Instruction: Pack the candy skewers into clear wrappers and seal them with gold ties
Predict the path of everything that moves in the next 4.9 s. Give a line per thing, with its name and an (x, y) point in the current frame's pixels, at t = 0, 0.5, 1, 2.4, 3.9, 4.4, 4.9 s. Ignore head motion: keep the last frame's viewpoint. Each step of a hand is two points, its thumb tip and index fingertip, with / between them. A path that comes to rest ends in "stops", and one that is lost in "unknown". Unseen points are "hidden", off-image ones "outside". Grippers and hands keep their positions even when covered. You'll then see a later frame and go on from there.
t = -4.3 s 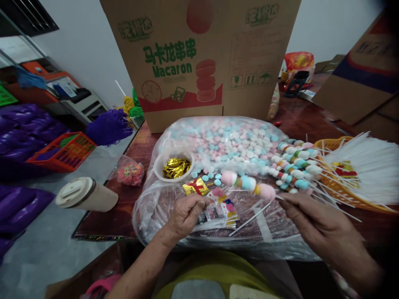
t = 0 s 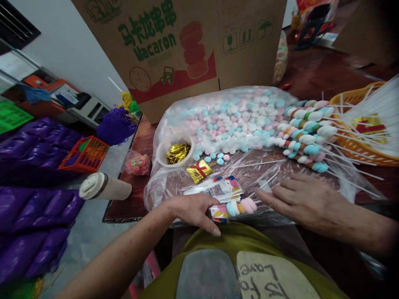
pastel candy skewer: (233, 208) (229, 214) (229, 204) (224, 203) hidden hidden hidden
clear printed wrapper: (216, 213) (224, 213) (221, 203) (226, 203) (203, 201) (181, 198) (163, 195)
left hand: (223, 238)/(223, 225) (229, 222)/(223, 211) (229, 213)/(218, 199) (231, 225)/(226, 207) (208, 208)/(211, 218) (195, 218)/(194, 221) (164, 197)/(168, 200)
right hand: (277, 198)/(255, 195) (262, 226)/(270, 241) (275, 216)/(257, 212) unknown

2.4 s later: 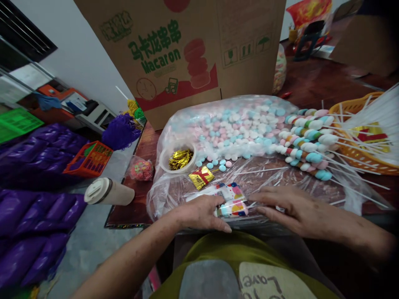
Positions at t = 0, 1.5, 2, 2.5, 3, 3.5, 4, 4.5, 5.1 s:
pastel candy skewer: (226, 210) hidden hidden hidden (157, 231) (159, 205) (182, 188) (191, 198) (191, 215)
clear printed wrapper: (228, 210) (205, 208) (183, 204) (165, 201) (157, 228) (159, 205) (183, 188) (191, 198) (191, 215)
gold twist tie: hidden hidden hidden hidden hidden (175, 158) (214, 164) (200, 175) (199, 193)
left hand: (233, 233)/(228, 214) (210, 215)/(213, 225) (197, 225)/(195, 228) (166, 202)/(170, 206) (161, 207)/(165, 209) (157, 185)/(162, 184) (183, 171)/(186, 170) (197, 178)/(198, 181) (200, 194)/(200, 199)

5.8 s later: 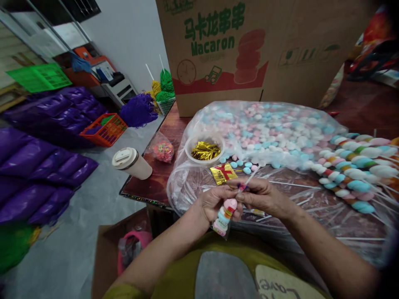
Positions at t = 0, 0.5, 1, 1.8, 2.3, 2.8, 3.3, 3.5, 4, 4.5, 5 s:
pastel candy skewer: (225, 216) (230, 206) (234, 220) (225, 214) (219, 225) (229, 177) hidden hidden hidden hidden hidden
clear printed wrapper: (225, 216) (230, 206) (234, 220) (225, 214) (219, 225) (229, 177) hidden hidden hidden hidden hidden
gold twist tie: (237, 191) (237, 183) (236, 193) (228, 200) hidden hidden hidden hidden hidden hidden hidden
clear printed wrapper: hidden hidden hidden hidden hidden (220, 239) (219, 226) (218, 224) (267, 205) (276, 202) (275, 197)
left hand: (237, 194)/(242, 194) (239, 181)/(236, 184) (244, 182)/(238, 191) (189, 161)/(230, 175) (194, 168)/(232, 196) (238, 181)/(237, 190) (222, 220)/(228, 222) (207, 219)/(223, 216) (262, 202)/(265, 200) (279, 209)/(267, 203) (274, 207)/(270, 203)
right hand: (238, 197)/(228, 189) (238, 184)/(245, 193) (240, 199)/(241, 205) (236, 196)/(239, 207) (234, 197)/(240, 208) (237, 198)/(240, 217) unknown

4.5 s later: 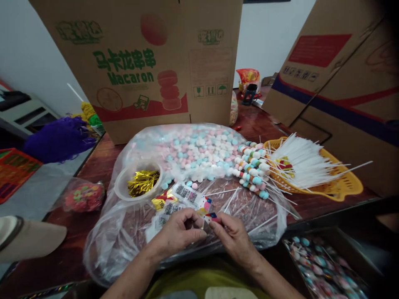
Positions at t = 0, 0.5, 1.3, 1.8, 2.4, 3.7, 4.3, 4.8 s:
pastel candy skewer: hidden hidden hidden hidden hidden hidden (237, 188) (224, 227)
clear printed wrapper: (204, 223) (205, 216) (195, 223) (194, 238) (196, 225) (196, 221) (185, 217) (185, 231)
left hand: (206, 230)/(198, 226) (205, 228)/(203, 223) (193, 224)/(195, 231) (198, 224)/(194, 234) (197, 230)/(191, 240) (189, 222)/(190, 230) (171, 224)/(181, 217) (177, 230)/(186, 224)
right hand: (212, 221)/(215, 232) (210, 211)/(214, 222) (201, 219)/(199, 222) (202, 229)/(200, 226) (205, 226)/(208, 229) (231, 193)/(233, 210) (268, 203)/(262, 197) (273, 228)/(257, 230)

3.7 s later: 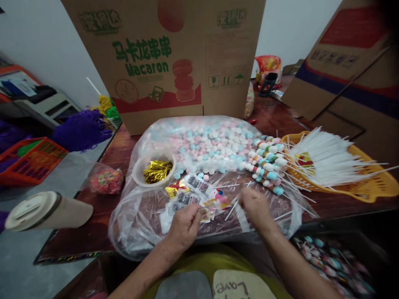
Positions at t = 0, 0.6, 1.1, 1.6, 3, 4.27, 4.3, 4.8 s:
pastel candy skewer: hidden (252, 181) (237, 217) (223, 227) (191, 230) (130, 248) (130, 247) (136, 240)
clear printed wrapper: (209, 209) (199, 205) (200, 216) (219, 227) (194, 224) (130, 248) (130, 247) (136, 240)
left hand: (202, 210)/(203, 217) (186, 210)/(195, 204) (192, 215)/(200, 211) (226, 245)/(221, 231) (194, 233)/(202, 254) (137, 218)/(143, 222) (136, 217)/(142, 222) (139, 211)/(146, 214)
right hand: (245, 185)/(246, 203) (287, 196)/(281, 191) (291, 222)/(273, 222) (253, 222)/(249, 229) (190, 233)/(194, 240) (153, 170)/(156, 167) (153, 170)/(156, 167) (162, 168)/(166, 167)

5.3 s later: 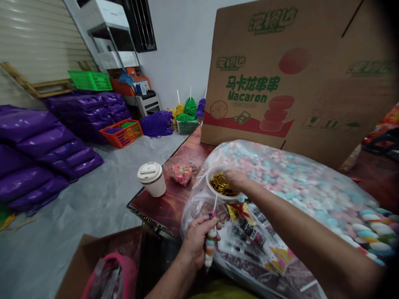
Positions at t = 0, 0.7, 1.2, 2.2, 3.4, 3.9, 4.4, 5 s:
pastel candy skewer: (210, 243) (237, 258) (256, 287) (249, 283) (269, 228) hidden hidden hidden
clear printed wrapper: (210, 243) (237, 258) (256, 287) (249, 283) (269, 228) hidden hidden hidden
gold twist tie: hidden (248, 229) (268, 253) (262, 254) (266, 266) hidden hidden hidden
clear printed wrapper: hidden hidden hidden hidden hidden hidden (274, 229) (297, 282)
left hand: (218, 217)/(215, 220) (251, 227)/(247, 229) (272, 256)/(265, 264) (276, 245)/(263, 247) (274, 248)/(284, 269) outside (277, 228)/(271, 230) (303, 289)/(291, 283)
right hand: (222, 181)/(222, 178) (258, 239)/(252, 239) (265, 254)/(267, 258) (263, 257)/(263, 266) (269, 262)/(271, 270) unknown

